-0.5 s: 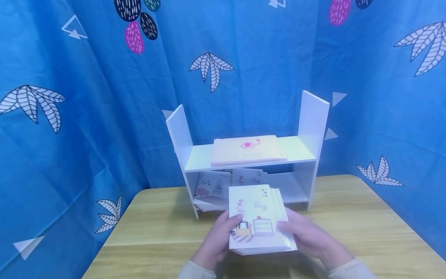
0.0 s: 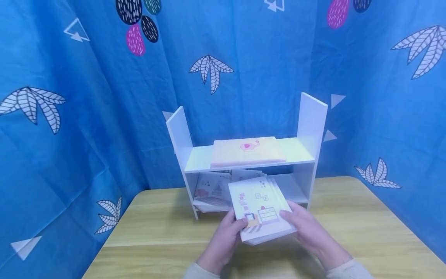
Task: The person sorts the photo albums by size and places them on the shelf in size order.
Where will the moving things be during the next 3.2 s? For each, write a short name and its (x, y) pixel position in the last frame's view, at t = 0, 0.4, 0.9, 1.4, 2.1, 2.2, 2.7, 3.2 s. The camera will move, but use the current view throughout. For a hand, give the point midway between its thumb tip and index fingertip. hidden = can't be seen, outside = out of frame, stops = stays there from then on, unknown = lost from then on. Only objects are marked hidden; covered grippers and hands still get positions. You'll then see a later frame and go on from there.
stack of small white illustrated photo albums: (261, 208) (272, 198) (279, 187) (281, 179) (283, 181) (282, 181) (282, 184) hidden
left hand: (242, 211) (261, 208) (263, 190) (267, 180) (272, 189) stops
right hand: (277, 206) (289, 198) (294, 190) (294, 181) (298, 185) (299, 186) (299, 195) unknown

